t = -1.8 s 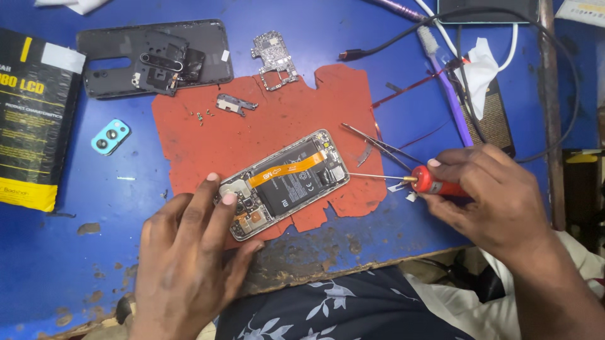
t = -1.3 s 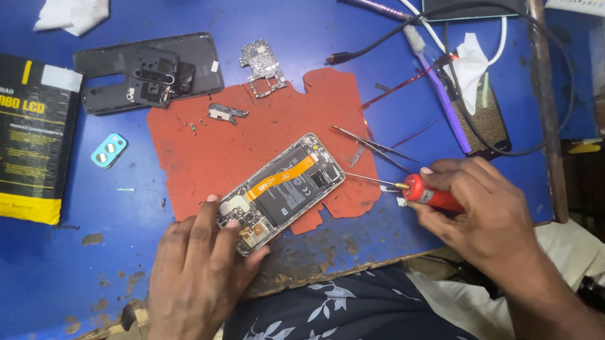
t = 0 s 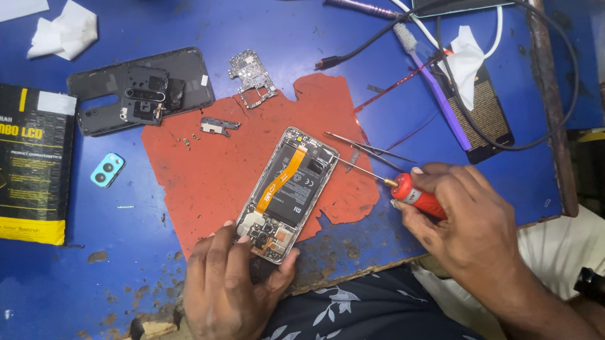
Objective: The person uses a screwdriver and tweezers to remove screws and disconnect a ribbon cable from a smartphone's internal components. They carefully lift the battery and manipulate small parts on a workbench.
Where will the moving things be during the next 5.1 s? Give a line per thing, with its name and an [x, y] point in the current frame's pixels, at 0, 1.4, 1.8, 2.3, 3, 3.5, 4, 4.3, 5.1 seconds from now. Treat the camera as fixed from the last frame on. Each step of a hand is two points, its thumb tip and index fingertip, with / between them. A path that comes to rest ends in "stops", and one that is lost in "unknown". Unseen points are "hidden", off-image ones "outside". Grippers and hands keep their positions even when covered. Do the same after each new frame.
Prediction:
opened smartphone: [286, 195] [286, 194] [285, 195] [284, 195] [280, 196] [278, 198] [277, 198] [278, 198] [266, 193]
red rotary tool with thin metal shaft: [427, 201] [432, 200] [431, 201] [428, 202] [419, 205] [415, 208] [409, 209] [408, 211] [396, 215]
small white tissue scrap: [394, 203] [397, 202] [396, 202] [394, 202] [389, 206] [390, 207] [390, 206] [388, 209] [374, 211]
left hand: [295, 249]/[241, 236] [294, 250]/[234, 237] [293, 248]/[231, 240] [291, 251]/[228, 239] [286, 250]/[224, 242] [283, 251]/[218, 245] [282, 252]/[219, 244] [284, 253]/[220, 244] [257, 248]/[208, 217]
right hand: [405, 208]/[421, 184] [404, 209]/[427, 187] [403, 208]/[428, 185] [403, 208]/[425, 188] [401, 209]/[420, 189] [401, 212]/[420, 187] [402, 212]/[415, 188] [398, 216]/[408, 189] [387, 212]/[397, 170]

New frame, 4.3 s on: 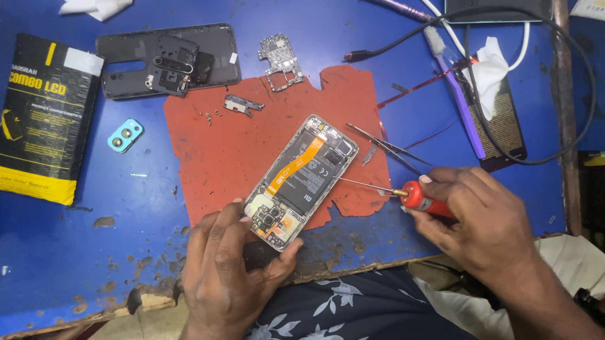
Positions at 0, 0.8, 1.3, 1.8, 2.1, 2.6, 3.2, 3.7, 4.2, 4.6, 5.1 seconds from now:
opened smartphone: [300, 183] [288, 177] [285, 180] [285, 180] [285, 180] [286, 179] [270, 205] [274, 203] stops
red rotary tool with thin metal shaft: [438, 204] [428, 201] [409, 227] [472, 156] [449, 159] [426, 160] stops
scalpel blade: [389, 193] hidden hidden hidden [153, 193] [141, 209] stops
small white tissue scrap: [405, 208] [391, 208] [411, 208] [428, 141] [431, 156] [437, 180] hidden hidden hidden hidden hidden
left hand: [300, 239]/[241, 220] [273, 231]/[233, 192] [393, 223]/[380, 181] [176, 183]/[172, 168] [144, 202]/[134, 186] [283, 233]/[243, 181] [238, 244]/[205, 183] outside unknown
right hand: [414, 217]/[428, 190] [404, 210]/[420, 170] [419, 203]/[401, 166] [432, 141]/[468, 100] [441, 138]/[449, 113] [443, 180]/[429, 181] [401, 174]/[408, 181] [405, 152]/[405, 154] [384, 180]/[370, 166] [376, 172]/[378, 170] [372, 177]/[371, 173]

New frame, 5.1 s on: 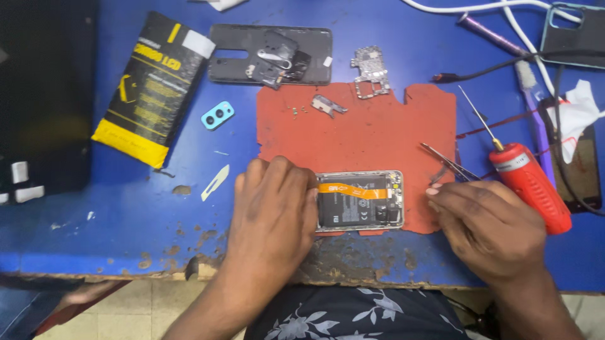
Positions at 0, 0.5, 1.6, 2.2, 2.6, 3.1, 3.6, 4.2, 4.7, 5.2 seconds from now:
left hand: [312, 196]/[310, 187] [308, 198]/[306, 189] [312, 193]/[311, 186] [312, 197]/[309, 187] [316, 201]/[314, 193] [322, 199]/[324, 186] [323, 199]/[324, 190] stops
right hand: [436, 196]/[438, 192] [433, 197]/[434, 191] [427, 202]/[429, 193] [409, 206]/[415, 196] [394, 202]/[402, 193] [389, 201]/[401, 191] stops

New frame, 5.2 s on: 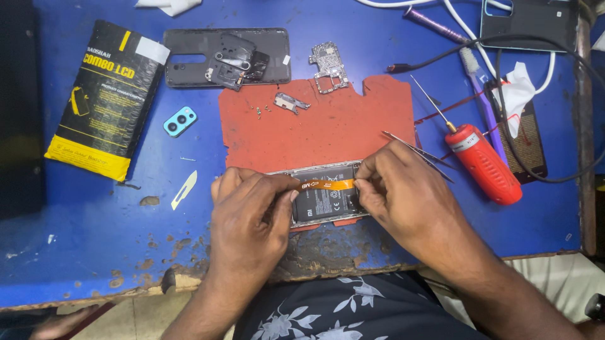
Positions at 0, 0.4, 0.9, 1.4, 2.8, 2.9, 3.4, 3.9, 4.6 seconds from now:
right hand: [358, 186]/[369, 176] [359, 187]/[368, 177] [381, 181]/[373, 168] [390, 244]/[361, 189] [383, 253]/[362, 186] [394, 243]/[362, 187] [378, 256]/[359, 187] [409, 209]/[363, 185] [420, 186]/[367, 185]

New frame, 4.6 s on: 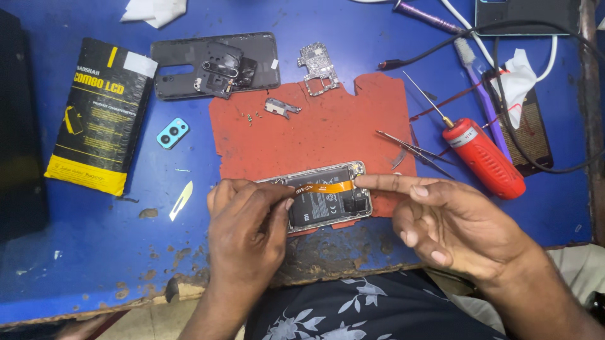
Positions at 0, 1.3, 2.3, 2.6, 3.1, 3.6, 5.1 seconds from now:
orange ribbon cable: [320, 189] [318, 189] [320, 189] [297, 176] [239, 146] [260, 149] [263, 147]
left hand: [287, 203]/[287, 193] [290, 202]/[289, 191] [286, 203]/[286, 194] [250, 197]/[245, 186] [208, 151]/[207, 149] [210, 173]/[224, 147] [315, 238]/[305, 193]
right hand: [419, 186]/[365, 186] [357, 191]/[364, 181] [361, 187]/[369, 179] [410, 166]/[416, 161] [399, 176]/[408, 171] [393, 186]/[403, 179] [385, 197]/[389, 186]

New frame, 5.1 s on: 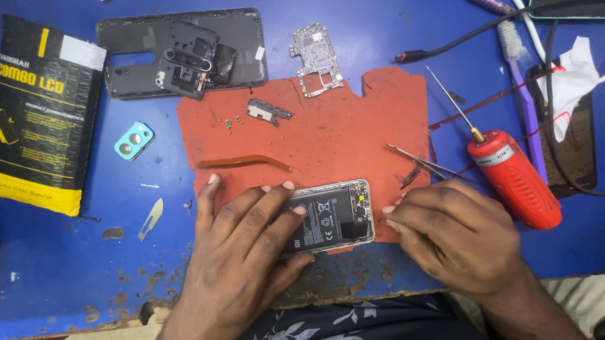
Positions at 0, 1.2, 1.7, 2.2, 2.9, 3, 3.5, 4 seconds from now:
opened smartphone: [301, 221] [302, 221] [298, 219] [297, 219] [289, 215] stops
purple precision screwdriver: [492, 5] [492, 5] [492, 5] outside [368, 261] [368, 259] [362, 275] [370, 287]
left hand: [307, 259]/[297, 212] [307, 254]/[293, 211] [301, 251]/[288, 200] [298, 253]/[286, 211] [295, 250]/[285, 202] stops
right hand: [391, 217]/[397, 209] [522, 171]/[528, 165] outside outside [388, 246]/[403, 249] [389, 244]/[401, 246] [360, 269]/[376, 266] [373, 289]/[356, 285]

